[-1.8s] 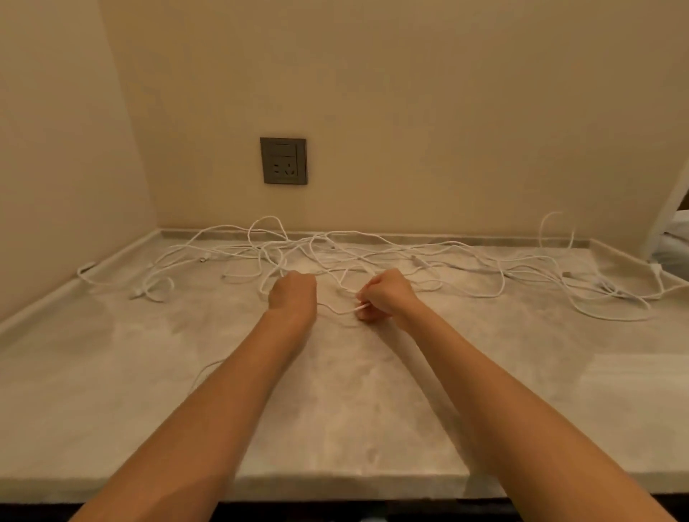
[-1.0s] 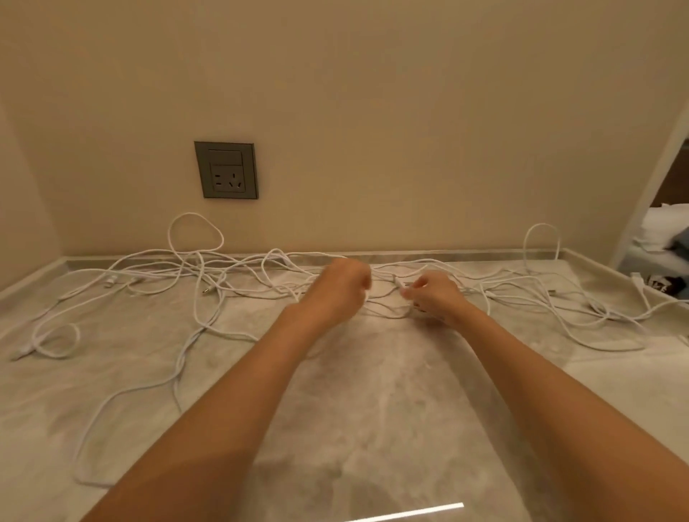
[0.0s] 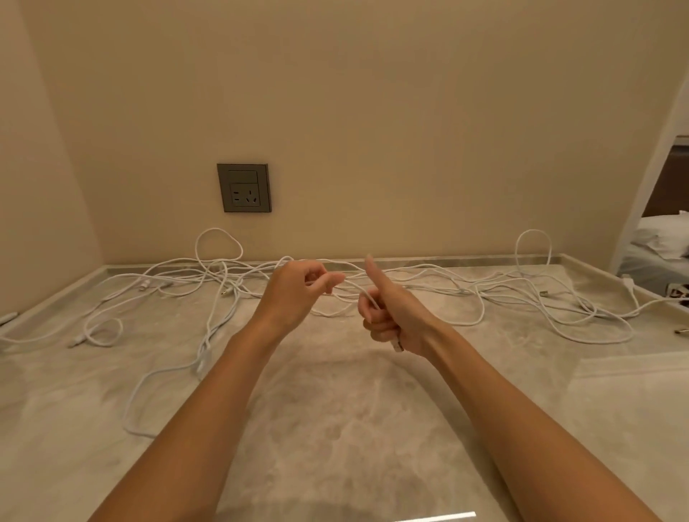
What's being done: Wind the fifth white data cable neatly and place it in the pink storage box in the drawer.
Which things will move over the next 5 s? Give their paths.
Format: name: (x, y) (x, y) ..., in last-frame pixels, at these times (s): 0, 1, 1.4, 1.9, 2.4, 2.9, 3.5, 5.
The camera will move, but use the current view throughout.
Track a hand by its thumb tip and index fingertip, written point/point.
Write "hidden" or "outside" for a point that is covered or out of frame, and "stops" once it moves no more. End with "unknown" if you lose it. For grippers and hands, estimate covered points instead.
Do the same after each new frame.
white data cable: (347, 283) (366, 320) (351, 321) (379, 324) (371, 320) (376, 315) (388, 305) (392, 309)
left hand: (343, 271)/(333, 291) (361, 317)/(346, 334) (341, 275)/(333, 293) (368, 337)/(364, 359) (367, 300)/(352, 319) (366, 306)/(379, 316) (378, 325)/(362, 340) (370, 314)/(349, 322)
right hand: (359, 262)/(370, 319) (374, 258)/(370, 303) (340, 269)/(351, 354) (434, 240)/(412, 295) (376, 254)/(358, 325) (383, 239)/(363, 305) (404, 227)/(376, 280) (408, 238)/(380, 278)

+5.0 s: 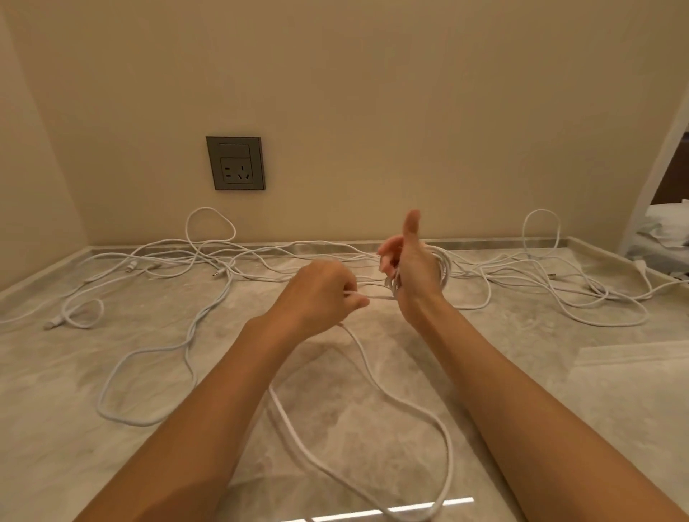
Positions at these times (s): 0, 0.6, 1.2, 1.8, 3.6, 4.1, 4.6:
white data cable: (394, 288) (362, 293) (402, 270) (371, 312) hidden (336, 290) (326, 278)
left hand: (371, 294)/(348, 302) (354, 238)/(334, 254) (382, 318)/(363, 339) (337, 253)/(320, 260) unknown
right hand: (412, 212)/(381, 255) (352, 224)/(353, 320) (458, 210)/(387, 208) (353, 241)/(362, 338) unknown

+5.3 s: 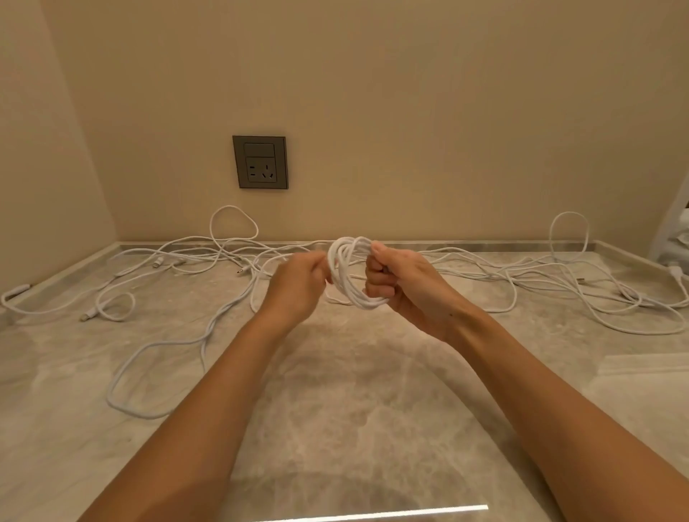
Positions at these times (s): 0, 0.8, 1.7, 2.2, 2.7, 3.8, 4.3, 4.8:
white data cable: (356, 272) (374, 291) (356, 302) (346, 301) (368, 263) (342, 299) (386, 254) (413, 273)
left hand: (326, 261)/(331, 281) (385, 265)/(368, 267) (359, 253)/(347, 267) (353, 253)/(350, 276) (351, 272)/(356, 293) (360, 248)/(350, 256) (352, 273)/(344, 290) (376, 309)/(380, 308)
right hand: (369, 244)/(381, 266) (374, 261)/(378, 288) (359, 270)/(358, 292) (353, 276)/(340, 298) (374, 257)/(353, 255) (348, 279)/(352, 301) (386, 248)/(382, 260) (433, 279)/(428, 280)

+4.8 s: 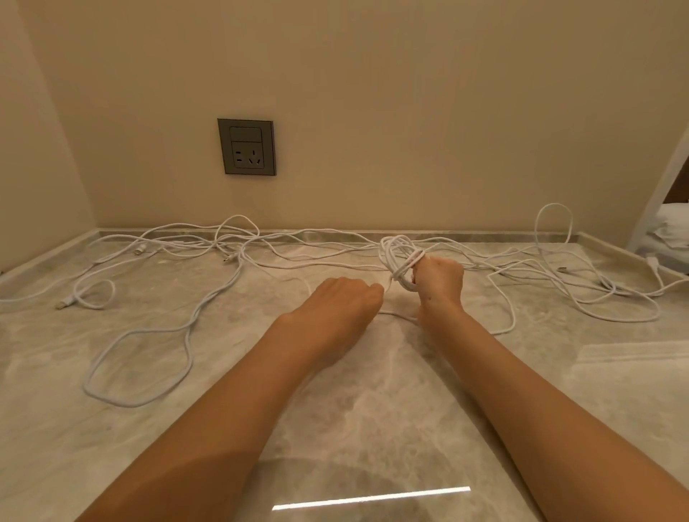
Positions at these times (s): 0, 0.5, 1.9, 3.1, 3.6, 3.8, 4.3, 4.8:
white data cable: (402, 262) (358, 291) (355, 296) (367, 294) (378, 292) (375, 288) (376, 282) (360, 282)
left hand: (364, 297)/(368, 296) (364, 276)/(351, 275) (339, 280)/(349, 277) (358, 268)/(362, 271) (354, 281)/(351, 282) (353, 273)/(362, 271) (362, 259)/(370, 270) (355, 267)/(357, 268)
right hand: (421, 268)/(416, 269) (356, 267)/(372, 288) (356, 271)/(362, 273) (362, 280)/(336, 276) (361, 266)/(355, 276) (365, 262)/(364, 269) (363, 261)/(357, 262) (366, 235)/(336, 275)

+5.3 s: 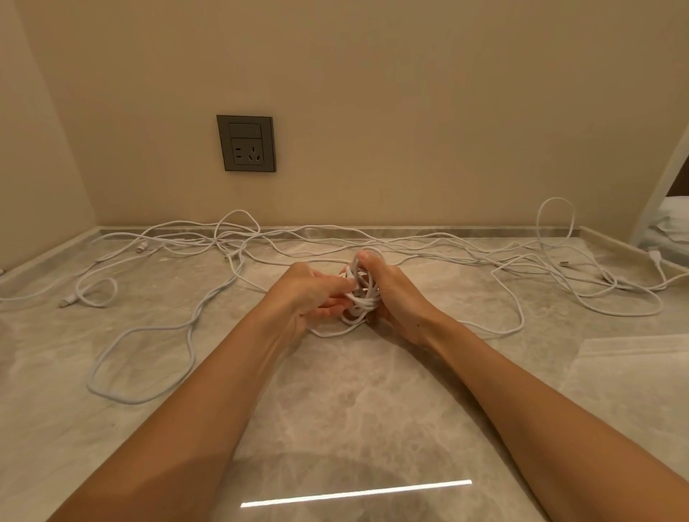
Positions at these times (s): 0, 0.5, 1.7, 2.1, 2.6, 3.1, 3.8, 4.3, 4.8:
white data cable: (362, 288) (351, 287) (359, 285) (359, 282) (349, 278) (355, 262) (355, 272) stops
left hand: (358, 285)/(357, 290) (340, 262)/(326, 267) (354, 289)/(351, 297) (345, 284)/(349, 279) (329, 277)/(319, 262) (334, 257)/(325, 272) (329, 264)/(328, 276) (346, 272)/(344, 281) (334, 272)/(323, 265)
right hand: (350, 250)/(341, 278) (346, 258)/(328, 277) (361, 254)/(350, 263) (372, 270)/(364, 274) (367, 262)/(363, 272) (377, 261)/(380, 285) (371, 271)/(358, 276) (363, 284)/(350, 278) (363, 281)/(355, 275)

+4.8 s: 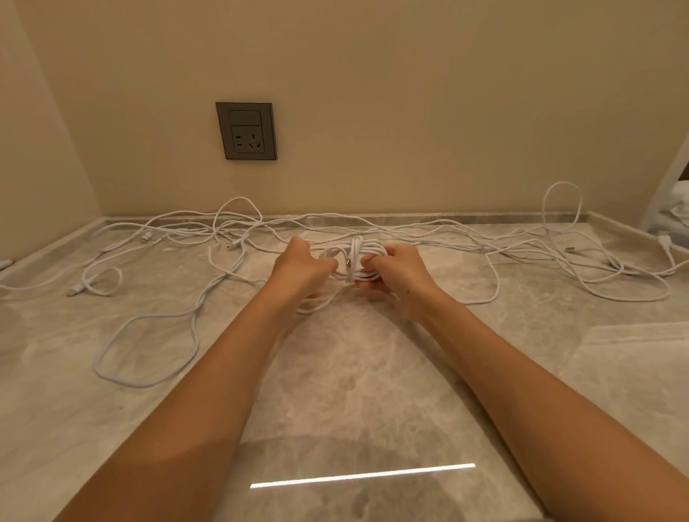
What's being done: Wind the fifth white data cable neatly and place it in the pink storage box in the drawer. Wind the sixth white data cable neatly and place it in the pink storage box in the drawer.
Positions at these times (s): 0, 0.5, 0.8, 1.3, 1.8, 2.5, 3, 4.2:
white data cable: (354, 260) (378, 280) (484, 334) outside outside outside outside hidden
left hand: (335, 260)/(324, 253) (369, 287)/(379, 253) (466, 324)/(475, 307) outside outside outside outside outside
right hand: (364, 268)/(356, 263) (390, 280)/(381, 283) (507, 322)/(499, 330) outside outside outside outside outside

